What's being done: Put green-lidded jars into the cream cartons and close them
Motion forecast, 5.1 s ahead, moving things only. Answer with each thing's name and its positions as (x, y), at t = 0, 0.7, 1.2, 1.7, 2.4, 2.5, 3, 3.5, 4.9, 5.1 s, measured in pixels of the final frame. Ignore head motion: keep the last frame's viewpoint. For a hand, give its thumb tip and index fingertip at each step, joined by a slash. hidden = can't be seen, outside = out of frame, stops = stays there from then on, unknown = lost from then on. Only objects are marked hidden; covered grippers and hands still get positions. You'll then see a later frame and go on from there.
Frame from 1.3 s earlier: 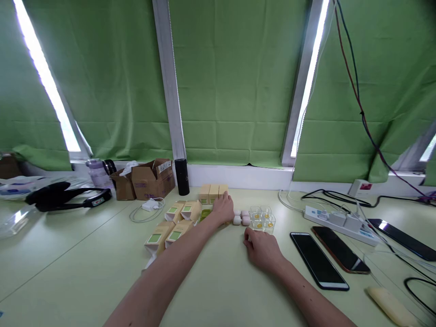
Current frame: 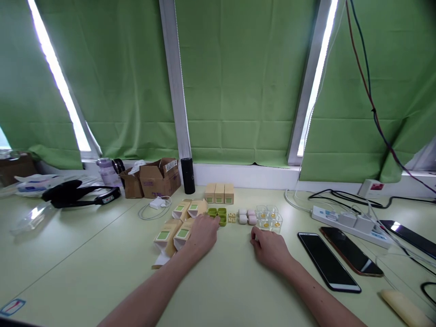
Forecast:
green square lid: (223, 221) (223, 222) (234, 224) (246, 227) (245, 227) (244, 228) (243, 226) (245, 225) (230, 216) (229, 217)
left hand: (216, 226)/(217, 228) (217, 226)/(219, 230) (223, 231)/(228, 235) (235, 235)/(241, 233) (234, 229)/(243, 220) (235, 229)/(241, 219) (236, 228)/(238, 223) (234, 229)/(238, 229) (234, 226)/(226, 211) (234, 226)/(225, 212)
right hand: (257, 241)/(255, 241) (256, 240)/(255, 241) (250, 236)/(246, 227) (249, 235)/(248, 219) (250, 234)/(249, 220) (252, 233)/(249, 218) (246, 238)/(245, 218) (246, 233)/(247, 220) (240, 224)/(236, 223) (237, 221)/(233, 220)

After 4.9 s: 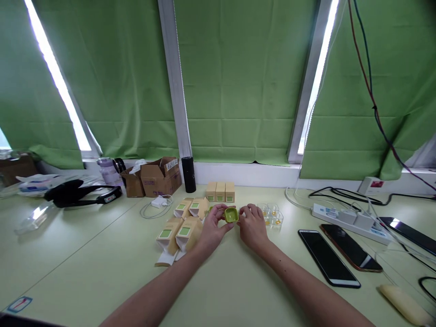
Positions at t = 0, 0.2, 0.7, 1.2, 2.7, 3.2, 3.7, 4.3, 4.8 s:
green square lid: (232, 214) (230, 215) (232, 215) (235, 219) (242, 227) (244, 231) (243, 232) (243, 233) (243, 228)
left hand: (236, 224)/(228, 209) (236, 224)/(227, 210) (235, 224)/(227, 209) (237, 228)/(232, 213) (243, 236)/(242, 218) (245, 241)/(246, 223) (247, 242)/(248, 224) (249, 244)/(249, 225) (243, 237)/(245, 220)
right hand: (242, 221)/(237, 221) (238, 219)/(234, 218) (247, 232)/(242, 235) (253, 228)/(249, 233) (253, 228)/(246, 223) (254, 231)/(247, 227) (252, 232)/(246, 232) (251, 233)/(246, 236) (253, 235)/(244, 227)

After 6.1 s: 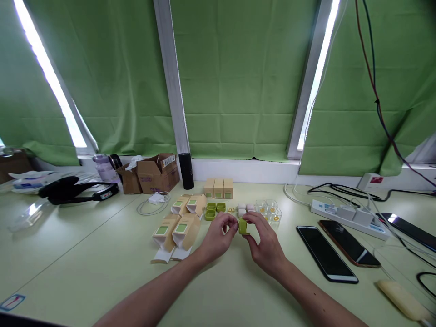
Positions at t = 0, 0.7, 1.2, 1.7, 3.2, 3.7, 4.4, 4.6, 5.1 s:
left hand: (237, 225)/(237, 227) (236, 224)/(236, 228) (236, 224)/(235, 227) (235, 223)/(235, 227) (238, 231)/(240, 213) stops

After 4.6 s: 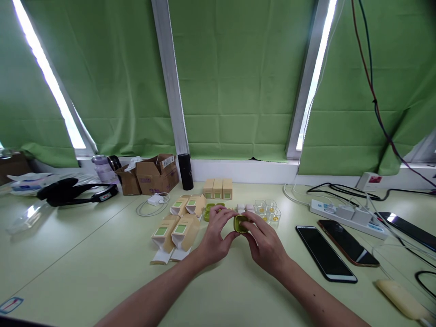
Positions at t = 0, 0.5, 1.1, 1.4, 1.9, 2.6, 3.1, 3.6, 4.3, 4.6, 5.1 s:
green square lid: (240, 224) (240, 223) (245, 220) (242, 224) (236, 217) (232, 214) (229, 213) (231, 216) (234, 219) (235, 221) (238, 223)
small gold ring pin: hidden hidden (241, 223) (241, 231) (232, 215) (226, 212) (224, 213) (224, 217) (227, 219) (229, 221) (230, 222)
pale pink cylindrical insert: hidden hidden hidden hidden (250, 213) (250, 214) (248, 211) (249, 215) (246, 218) (244, 221) (244, 222)
left hand: (236, 230)/(240, 217) (237, 230)/(240, 216) (231, 231)/(243, 215) (234, 231)/(245, 219) (236, 224)/(235, 211) (233, 220)/(230, 207) (233, 223)/(228, 206) (236, 228)/(233, 210) (237, 231)/(234, 212) (237, 232)/(237, 214) (239, 233)/(239, 216)
right hand: (248, 231)/(238, 223) (249, 231)/(236, 226) (250, 217)/(248, 216) (249, 217)/(246, 218) (249, 217)/(249, 219) (256, 218)/(251, 215) (248, 213)/(249, 209) (252, 218)/(251, 210) (245, 218)/(243, 213) (243, 219)/(240, 216) (242, 220)/(239, 219)

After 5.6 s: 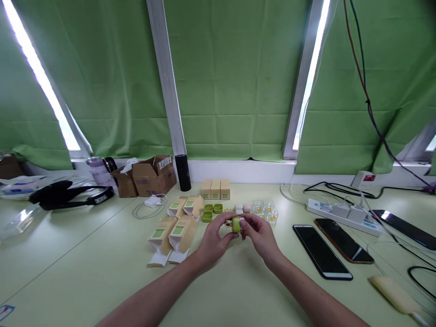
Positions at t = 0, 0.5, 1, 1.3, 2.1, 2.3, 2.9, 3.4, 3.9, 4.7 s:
left hand: (236, 233)/(239, 217) (236, 232)/(235, 208) (235, 224)/(236, 208) (237, 225)/(239, 212) (239, 224)/(238, 215) (237, 223)/(237, 213) (242, 228)/(238, 209) (241, 227)/(239, 210) (237, 223)/(236, 208) (233, 231)/(241, 215)
right hand: (240, 220)/(238, 218) (240, 220)/(241, 221) (238, 230)/(238, 216) (241, 232)/(232, 218) (243, 230)/(232, 218) (241, 230)/(231, 217) (242, 231)/(233, 220) (241, 232)/(233, 219) (242, 228)/(241, 216) (247, 215)/(242, 219)

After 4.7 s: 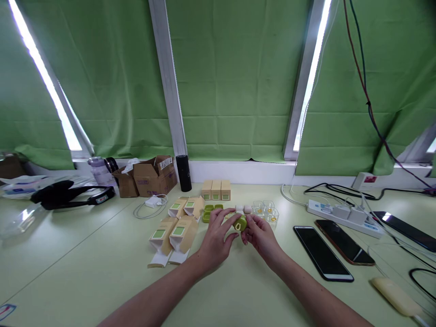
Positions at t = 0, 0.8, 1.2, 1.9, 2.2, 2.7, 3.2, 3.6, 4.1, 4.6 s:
green square lid: (240, 223) (233, 217) (225, 210) (224, 210) (222, 209) (223, 209) (222, 209) (222, 209) (226, 211) (228, 213)
small gold ring pin: (238, 227) (228, 213) (220, 208) (219, 209) (218, 207) (218, 207) (217, 207) (218, 207) (220, 208) (222, 210)
pale pink cylindrical insert: hidden (239, 221) (231, 213) (231, 212) (228, 211) (228, 212) (228, 211) (228, 211) (231, 214) (233, 219)
clear jar with yellow figure: (273, 217) (273, 217) (269, 217) (278, 209) (255, 216) (246, 216) (247, 218) (242, 224) (238, 222) (237, 222)
left hand: (233, 231)/(241, 216) (236, 221)/(235, 214) (228, 212)/(229, 220) (227, 212)/(227, 220) (225, 211)/(227, 217) (226, 210)/(228, 217) (226, 210)/(227, 217) (226, 211)/(226, 215) (228, 213)/(229, 210) (231, 215)/(230, 218)
right hand: (247, 215)/(243, 220) (250, 215)/(242, 225) (265, 216)/(261, 213) (273, 208)/(274, 209) (262, 217)/(258, 204) (252, 217)/(249, 212) (244, 221)/(251, 207) (244, 232)/(240, 215) (237, 227)/(245, 214) (237, 227)/(245, 217)

